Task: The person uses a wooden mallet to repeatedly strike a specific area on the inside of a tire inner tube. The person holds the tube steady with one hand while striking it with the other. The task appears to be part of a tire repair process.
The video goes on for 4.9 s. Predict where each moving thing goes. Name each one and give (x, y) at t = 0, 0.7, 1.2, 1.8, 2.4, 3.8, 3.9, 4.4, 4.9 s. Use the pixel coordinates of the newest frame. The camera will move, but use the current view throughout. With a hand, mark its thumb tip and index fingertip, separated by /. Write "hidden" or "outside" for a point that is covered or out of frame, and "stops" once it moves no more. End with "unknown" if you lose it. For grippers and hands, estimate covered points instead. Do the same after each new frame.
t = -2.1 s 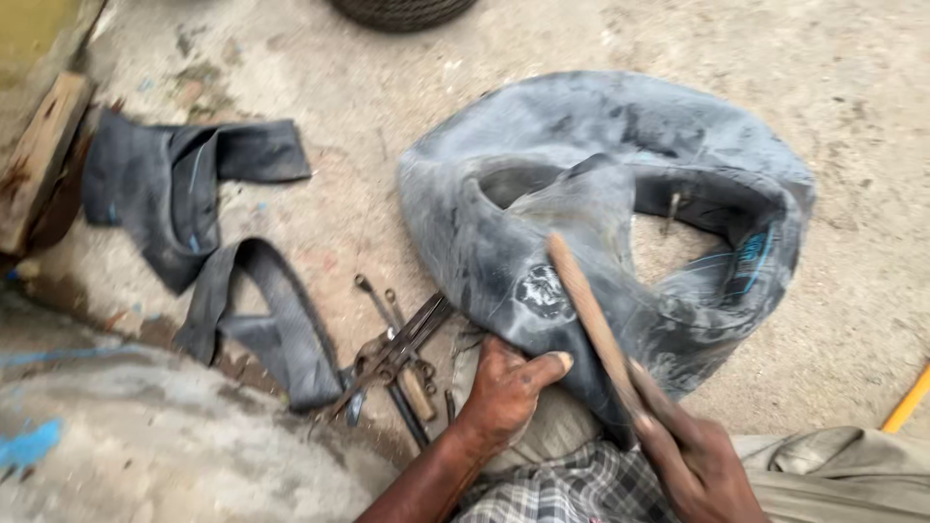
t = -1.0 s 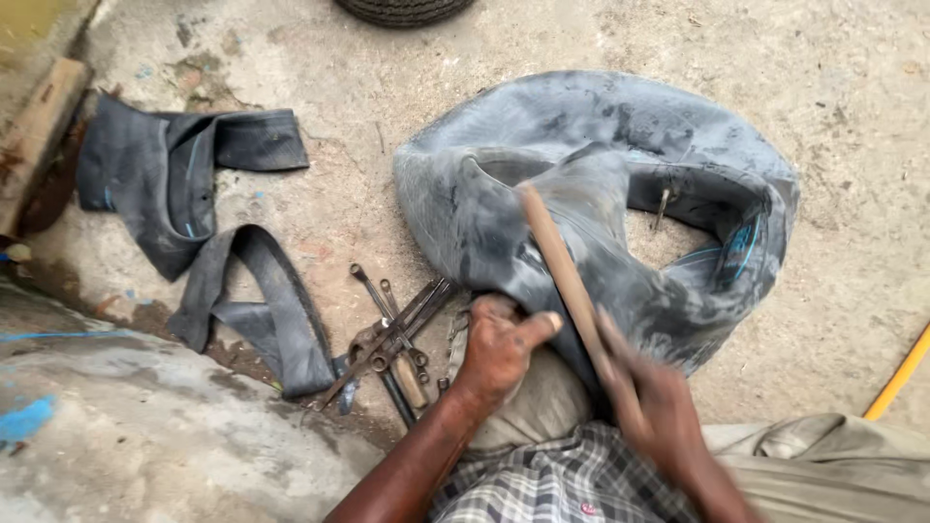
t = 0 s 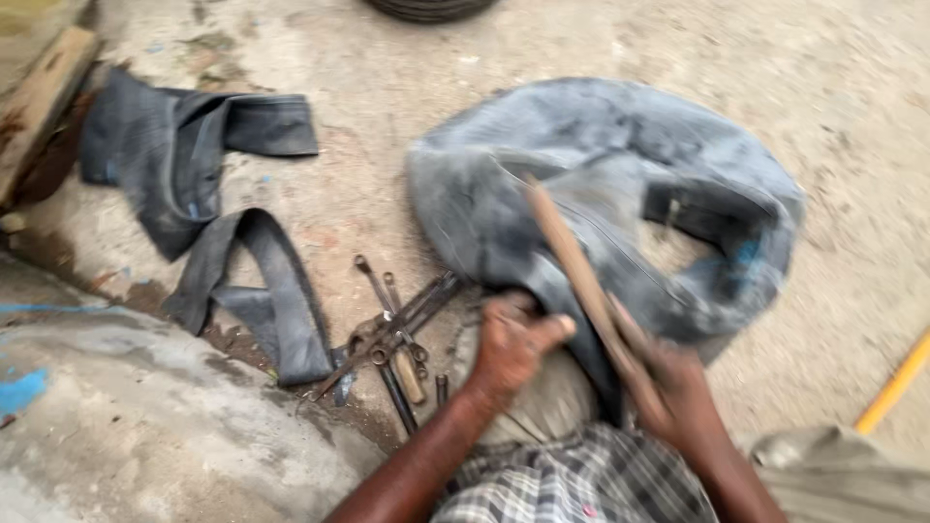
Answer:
large gray rubber inner tube: (603, 228) (611, 238) (612, 228) (607, 230) (602, 235) (619, 241) stops
long rusty brown rasp: (591, 298) (563, 209) (528, 208) (591, 218) (633, 231) (634, 309) (612, 327) (596, 338) (611, 262)
left hand: (568, 322)/(569, 312) (560, 326)/(556, 292) (560, 322)/(555, 292) (557, 323)/(552, 290) (563, 319)/(556, 293) (522, 307)/(529, 298) (507, 325)/(517, 319) (540, 349)/(536, 313) (553, 342)/(539, 281)
right hand: (623, 357)/(619, 307) (593, 272)/(590, 225) (586, 274)/(573, 231) (624, 280)/(611, 238) (668, 297)/(664, 252) (646, 382)/(657, 336) (629, 394)/(638, 347) (625, 418)/(630, 374) (631, 336)/(643, 292)

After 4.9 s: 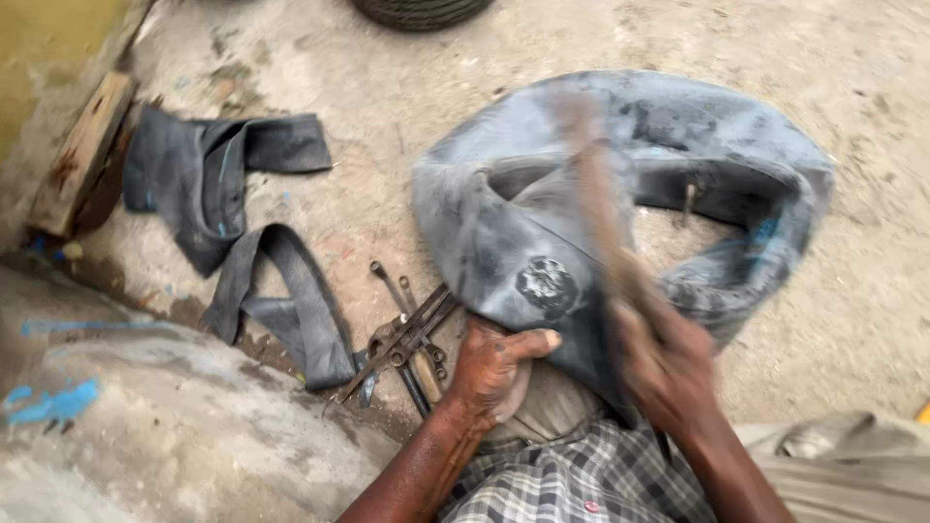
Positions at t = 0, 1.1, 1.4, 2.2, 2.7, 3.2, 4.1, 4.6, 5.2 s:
long rusty brown rasp: (613, 254) (613, 369) (609, 239) (620, 344) (623, 320) (619, 307) (692, 232) (658, 300) (637, 323)
left hand: (553, 338)/(538, 278) (558, 343)/(545, 285) (560, 342)/(543, 277) (563, 342)/(558, 305) (571, 340)/(566, 299) (572, 342)/(574, 317) (499, 286)/(538, 277) (525, 288)/(529, 267) (474, 304)/(495, 302)
right hand: (638, 329)/(649, 284) (638, 393)/(643, 344) (630, 301)/(639, 256) (639, 390)/(638, 338) (660, 369)/(652, 317) (649, 354)/(643, 303) (685, 293)/(686, 245) (680, 354)/(689, 312) (656, 385)/(667, 342)

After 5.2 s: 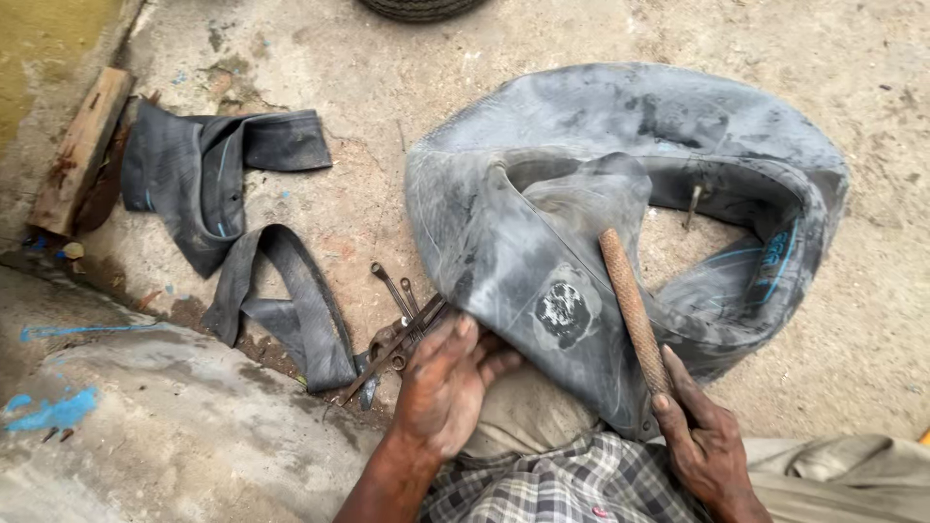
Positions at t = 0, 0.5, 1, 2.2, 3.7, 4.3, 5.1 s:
large gray rubber inner tube: (613, 232) (616, 241) (616, 223) (595, 224) (575, 234) (582, 227) (587, 235)
long rusty brown rasp: (641, 334) (657, 312) (678, 301) (634, 402) (650, 370) (603, 300) (642, 242)
left hand: (468, 323)/(491, 319) (521, 192)/(518, 176) (478, 296)/(516, 288) (560, 357)/(563, 312) (554, 340)/(558, 300) (557, 323)/(549, 293) (561, 316)/(540, 316)
right hand: (658, 400)/(671, 355) (634, 371)/(673, 323) (662, 361)/(694, 338) (660, 447)/(658, 390) (701, 405)/(685, 356) (640, 355)/(629, 303) (684, 311)/(677, 258)

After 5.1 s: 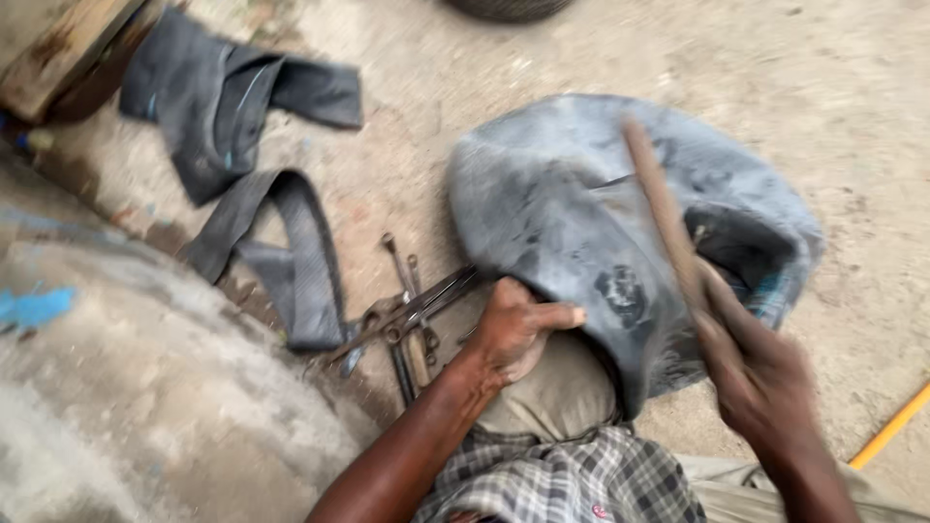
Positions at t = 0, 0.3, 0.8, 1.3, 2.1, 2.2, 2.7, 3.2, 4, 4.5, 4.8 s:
large gray rubber inner tube: (628, 244) (639, 236) (644, 232) (638, 237) (640, 232) (632, 230) (639, 237) (641, 241) (655, 237) stops
long rusty brown rasp: (683, 259) (612, 263) (659, 308) (653, 360) (668, 247) (688, 317) (691, 305) (679, 325) (593, 221) (582, 233) (610, 282)
left hand: (586, 314)/(564, 311) (580, 329)/(579, 305) (580, 336)/(549, 338) (579, 337)/(578, 304) (574, 329)/(575, 286) (583, 331)/(583, 313) (580, 331)/(581, 312) (576, 335)/(576, 323) (572, 333)/(575, 287) (576, 329)/(581, 285) (580, 330)/(583, 290)
right hand: (710, 326)/(712, 279) (653, 321)/(648, 274) (664, 360)/(668, 321) (677, 395)/(666, 342) (682, 303)/(676, 259) (705, 352)/(699, 298) (686, 337)/(680, 290) (696, 348)/(693, 302) (641, 278)/(637, 240) (653, 303)/(647, 262) (653, 341)/(646, 289)

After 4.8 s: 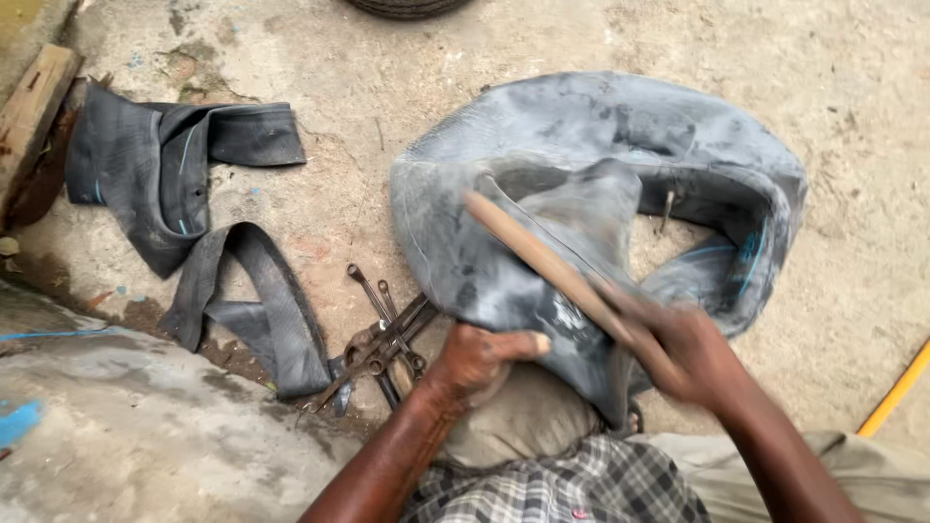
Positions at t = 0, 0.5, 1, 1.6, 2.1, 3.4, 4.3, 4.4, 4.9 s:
large gray rubber inner tube: (596, 230) (597, 232) (601, 232) (611, 230) (609, 230) (576, 230) (567, 242) (564, 238) (570, 234)
long rusty brown rasp: (570, 283) (566, 272) (563, 270) (528, 242) (529, 243) (622, 333) (667, 276) (630, 346) (593, 350)
left hand: (540, 346)/(540, 299) (542, 338)/(542, 324) (547, 339)/(552, 316) (532, 349)/(545, 292) (522, 347)/(538, 279) (548, 338)/(552, 313) (544, 320)/(541, 290) (535, 326)/(530, 282) (532, 328)/(526, 285)
right hand: (625, 338)/(608, 283) (613, 322)/(598, 276) (626, 328)/(613, 287) (611, 292)/(594, 246) (597, 299)/(584, 256) (661, 362)/(643, 309) (676, 335)/(670, 292) (675, 377)/(663, 327) (627, 391)/(616, 344)

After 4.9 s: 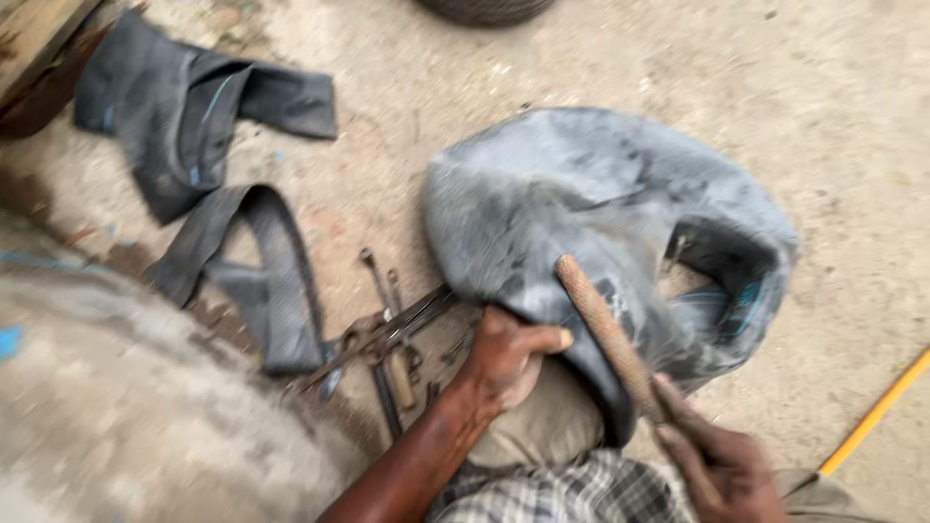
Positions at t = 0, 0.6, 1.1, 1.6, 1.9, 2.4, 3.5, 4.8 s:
large gray rubber inner tube: (610, 254) (606, 252) (611, 252) (616, 250) (625, 265) (625, 259) (638, 250) (617, 256)
long rusty brown rasp: (629, 366) (597, 303) (600, 308) (599, 305) (712, 262) (633, 348) (547, 310) (654, 341)
left hand: (557, 338)/(557, 295) (567, 326)/(567, 303) (569, 328)/(560, 316) (563, 323)/(556, 307) (541, 317)/(506, 329) (545, 344)/(547, 340) (550, 344)/(543, 325) (557, 330)/(528, 335)
right hand: (658, 410)/(654, 364) (633, 355)/(630, 306) (631, 355)/(622, 299) (631, 354)/(623, 304) (703, 289)/(709, 252) (647, 405)/(656, 364) (593, 376)/(587, 330) (669, 393)/(668, 359)

